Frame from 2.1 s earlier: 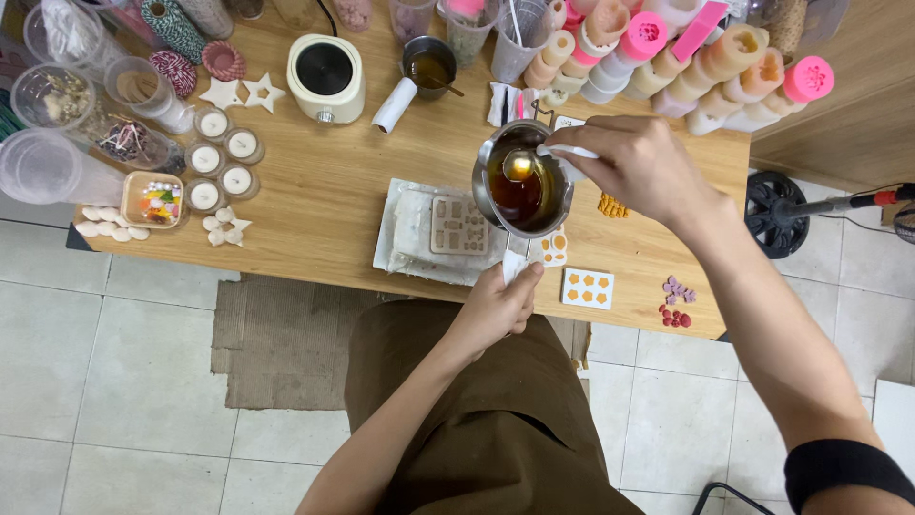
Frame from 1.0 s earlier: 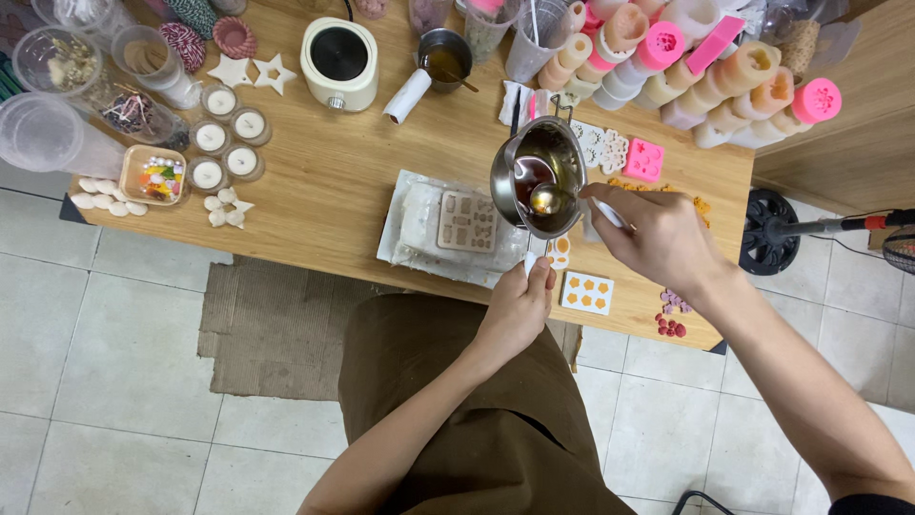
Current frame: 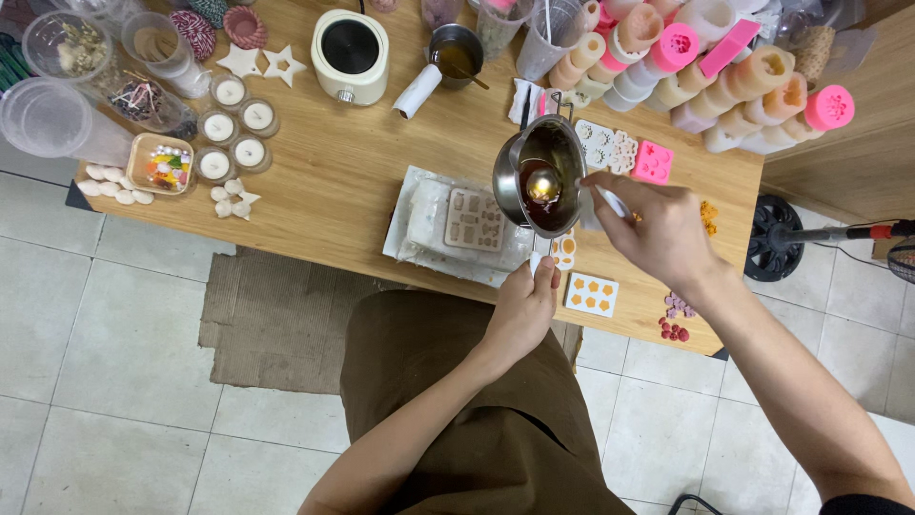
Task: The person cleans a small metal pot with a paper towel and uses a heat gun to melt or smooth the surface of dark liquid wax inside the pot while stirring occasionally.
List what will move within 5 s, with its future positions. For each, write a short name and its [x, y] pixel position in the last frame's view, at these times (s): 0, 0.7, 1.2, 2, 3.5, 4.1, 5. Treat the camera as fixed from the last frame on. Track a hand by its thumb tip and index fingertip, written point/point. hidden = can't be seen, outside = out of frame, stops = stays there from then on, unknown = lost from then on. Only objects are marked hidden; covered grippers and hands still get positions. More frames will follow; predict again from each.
steel melting pot with wire handle: [540, 176] [535, 170] [532, 169] [536, 168] [573, 199] [540, 195] [546, 203]
small metal spoon: [556, 186] [547, 167] [545, 162] [549, 174] [613, 181] [544, 199] [529, 211]
folded white paper towel: [536, 263] [534, 259] [532, 259] [537, 259] [533, 297] [510, 295] [505, 298]
folded white paper towel: [608, 205] [585, 197] [589, 194] [602, 200] [637, 218] [584, 219] [552, 229]
left hand: [549, 257]/[552, 290] [544, 252]/[550, 287] [545, 251]/[550, 284] [549, 251]/[555, 288] [523, 259]/[531, 319] [496, 256]/[511, 316] [496, 256]/[506, 317]
right hand: [599, 201]/[587, 181] [586, 202]/[572, 173] [585, 197]/[576, 168] [595, 202]/[585, 176] [630, 227]/[633, 191] [576, 214]/[573, 192] [569, 247]/[552, 217]

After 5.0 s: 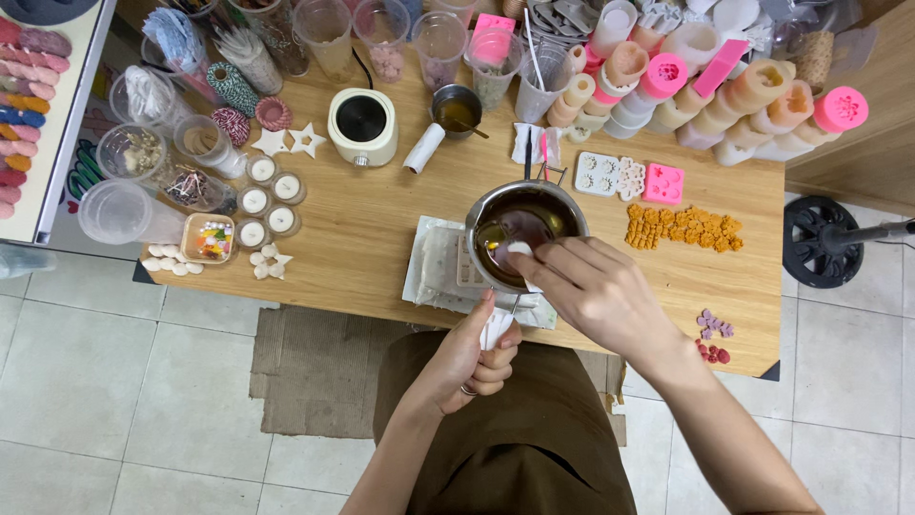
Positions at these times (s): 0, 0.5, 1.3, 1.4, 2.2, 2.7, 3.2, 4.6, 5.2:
steel melting pot with wire handle: [525, 236] [526, 241] [526, 240] [528, 244] [531, 243] [537, 245] [536, 244] [546, 253] [544, 250]
small metal spoon: [502, 246] [510, 240] [509, 256] [516, 224] [511, 244] [509, 229] [508, 256] [526, 238] [516, 258]
folded white paper towel: [496, 328] [482, 329] [465, 325] [465, 327] [463, 326] [467, 331] stops
folded white paper towel: [525, 260] [539, 249] [534, 272] [540, 252] [540, 271] [538, 261] [538, 284] [555, 271] [540, 283]
left hand: [484, 289]/[498, 346] [476, 289]/[480, 348] [465, 283]/[461, 346] [467, 284]/[461, 347] [466, 282]/[460, 346] [471, 286]/[463, 350] [472, 286]/[463, 351] [484, 292]/[473, 355] [477, 290]/[466, 355]
right hand: [545, 276]/[521, 250] [560, 278]/[528, 250] [563, 301]/[522, 283] [572, 284]/[532, 262] [567, 301]/[524, 283] [578, 296]/[525, 271] [576, 311]/[529, 291] [586, 309]/[543, 284] [572, 304]/[533, 289]

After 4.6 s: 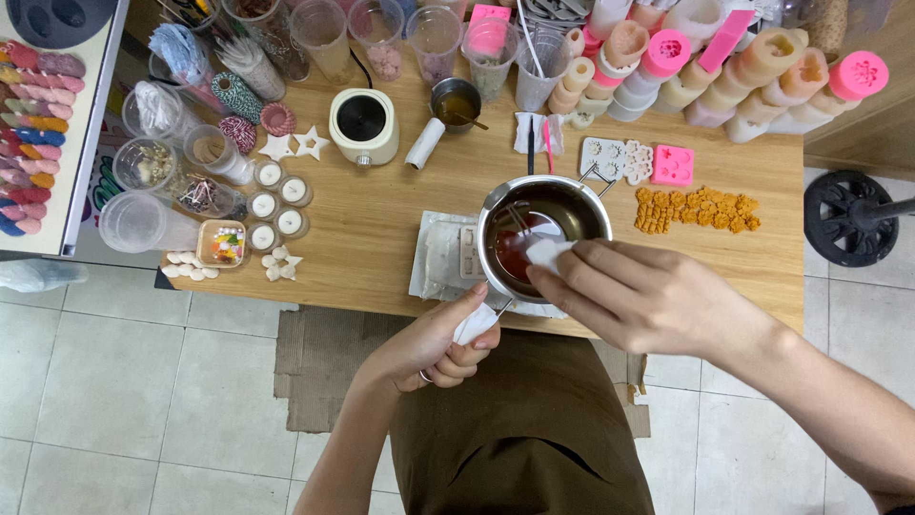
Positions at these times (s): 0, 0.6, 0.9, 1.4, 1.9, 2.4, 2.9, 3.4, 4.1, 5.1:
steel melting pot with wire handle: [543, 237] [541, 234] [540, 233] [532, 227] [530, 231] [547, 239] [556, 216] [519, 204] [502, 207] [495, 211]
small metal spoon: [518, 222] [510, 243] [514, 221] [513, 258] [522, 232] [550, 203] [543, 223] [541, 224] [495, 223] [511, 189]
folded white paper towel: [476, 323] [473, 322] [472, 322] [459, 318] [446, 320] [461, 326] [509, 329] [514, 316] [525, 312] [500, 309]
folded white paper towel: [548, 253] [536, 267] [538, 241] [544, 280] [555, 254] [582, 235] [578, 255] [584, 232] [539, 202] [564, 197]
left hand: [482, 280]/[474, 343] [475, 278]/[467, 343] [474, 278]/[464, 344] [461, 273]/[451, 339] [453, 276]/[434, 342] [467, 281]/[449, 350] [498, 282]/[501, 355] [489, 283]/[522, 339] [498, 285]/[541, 331] [481, 288]/[511, 335]
right hand: [583, 291]/[535, 266] [570, 287]/[528, 274] [576, 275]/[532, 250] [580, 304]/[539, 289] [582, 276]/[546, 265] [600, 251]/[575, 223] [584, 266]/[562, 225] [576, 228]/[573, 203] [520, 208]/[529, 192] [553, 194]/[538, 173]

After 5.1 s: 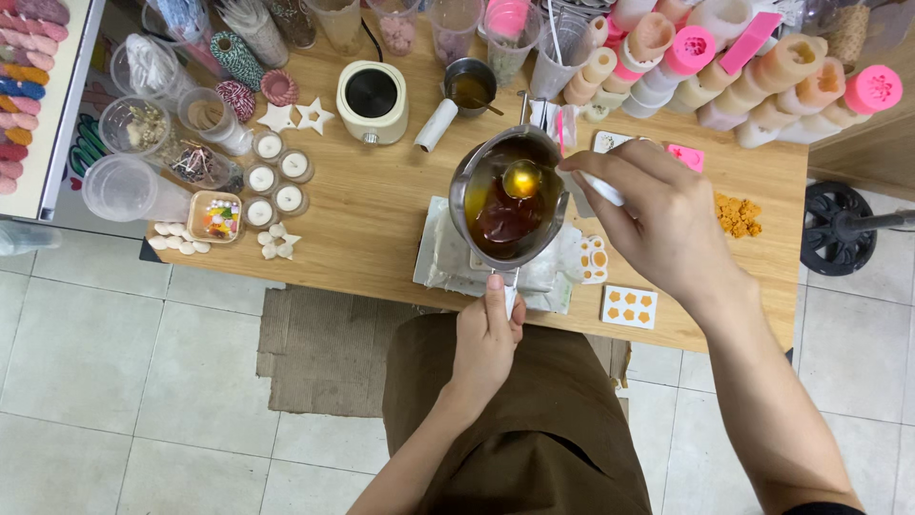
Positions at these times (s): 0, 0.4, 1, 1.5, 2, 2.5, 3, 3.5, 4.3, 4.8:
steel melting pot with wire handle: [509, 197] [499, 215] [476, 230] [495, 235] [503, 221] [516, 243] [538, 261] [577, 294] [518, 258] [471, 245]
small metal spoon: [538, 176] [517, 176] [505, 192] [515, 218] [526, 209] [530, 244] [547, 278] [542, 282] [536, 253] [493, 245]
folded white paper towel: [508, 300] [495, 316] [472, 321] [461, 327] [478, 325] [492, 340] [509, 355] [532, 381] [493, 350] [459, 337]
folded white paper towel: [595, 189] [573, 196] [562, 213] [563, 226] [559, 208] [554, 232] [574, 244] [592, 305] [575, 295] [538, 261]
left hand: [490, 278]/[516, 327] [478, 284]/[504, 334] [461, 292]/[482, 337] [451, 289]/[462, 349] [460, 284]/[476, 347] [477, 300]/[489, 361] [496, 317]/[506, 376] [526, 342]/[528, 399] [481, 317]/[491, 371] [444, 302]/[461, 355]
right hand: [583, 185]/[569, 161] [564, 202]/[546, 173] [550, 217]/[532, 194] [549, 231]/[536, 209] [541, 211]/[542, 192] [547, 236]/[548, 221] [569, 250]/[573, 233] [590, 310]/[586, 276] [576, 291]/[568, 268] [519, 253]/[517, 232]

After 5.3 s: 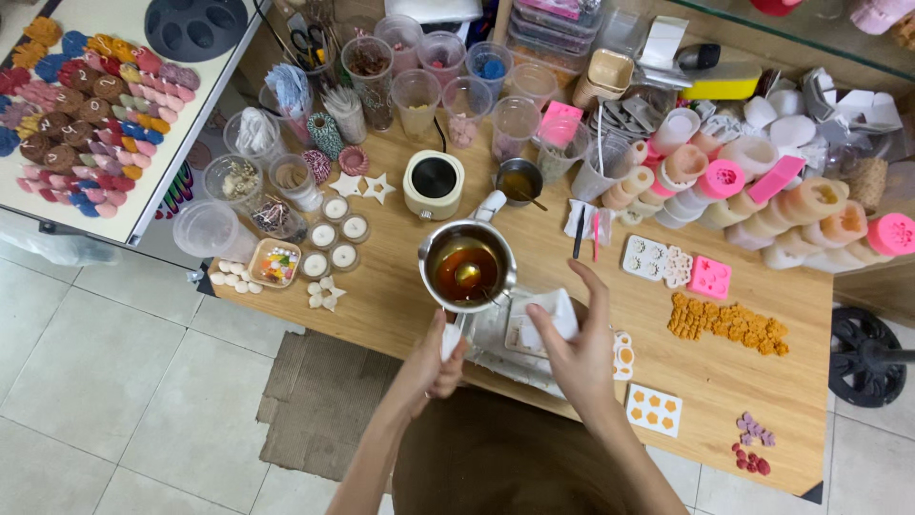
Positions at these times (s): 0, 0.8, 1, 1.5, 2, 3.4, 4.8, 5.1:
steel melting pot with wire handle: [467, 266] [429, 137] [427, 134] [415, 158] [777, 174] stops
folded white paper towel: [450, 340] [420, 209] [414, 216] [408, 223] [383, 227] [494, 317] hidden hidden
folded white paper towel: [548, 318] [633, 348] [629, 347] [636, 371] [662, 371] hidden hidden hidden
left hand: [437, 312]/[457, 356] [414, 191]/[423, 222] [411, 185]/[431, 218] [416, 201]/[422, 210] [379, 219]/[369, 212] [481, 316]/[474, 280] [362, 294]/[368, 286] [324, 216]/[333, 219]
right hand: [533, 310]/[572, 261] [634, 347]/[667, 320] [636, 348]/[659, 323] [649, 360]/[665, 337] [669, 364]/[682, 347] [666, 255]/[670, 249] [540, 270]/[556, 248] [591, 304]/[611, 282]

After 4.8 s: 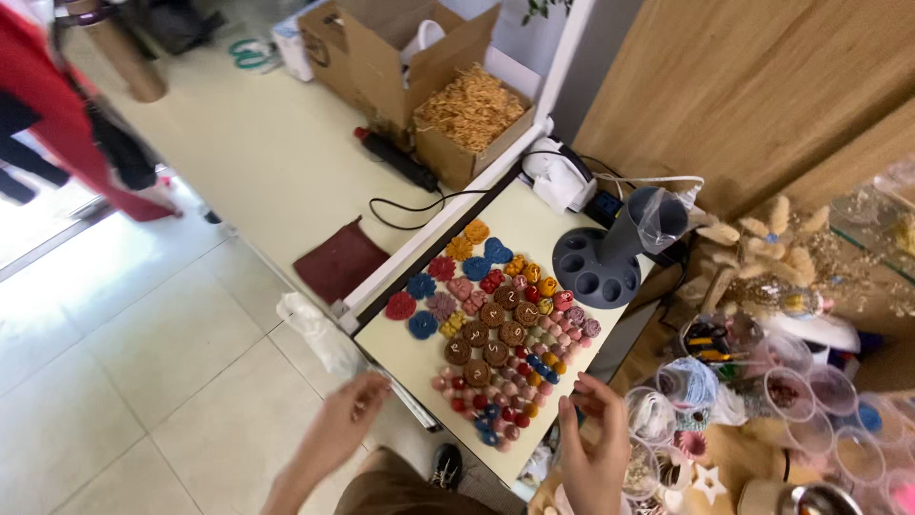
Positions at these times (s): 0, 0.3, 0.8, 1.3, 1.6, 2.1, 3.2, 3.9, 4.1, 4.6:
black heat gun with red nozzle: [396, 159] [396, 159] [396, 159] [222, 165] [94, 198] [240, 168] [452, 263] [340, 259] [344, 283] [371, 318]
left hand: [382, 399]/[388, 388] [355, 312]/[363, 314] [387, 249]/[389, 264] [321, 236]/[315, 246] [186, 263]/[159, 253] [274, 198]/[240, 150] [392, 292]/[417, 219] [287, 287]/[305, 278] [279, 312]/[297, 296] [296, 354]/[298, 333]
right hand: [564, 403]/[582, 382] [615, 441]/[639, 419] [686, 497]/[715, 476] [648, 501]/[681, 486] [578, 478]/[602, 450] [511, 462]/[540, 440] [447, 279]/[455, 265] [405, 283]/[382, 278] [387, 298]/[365, 293] [341, 333]/[366, 315]

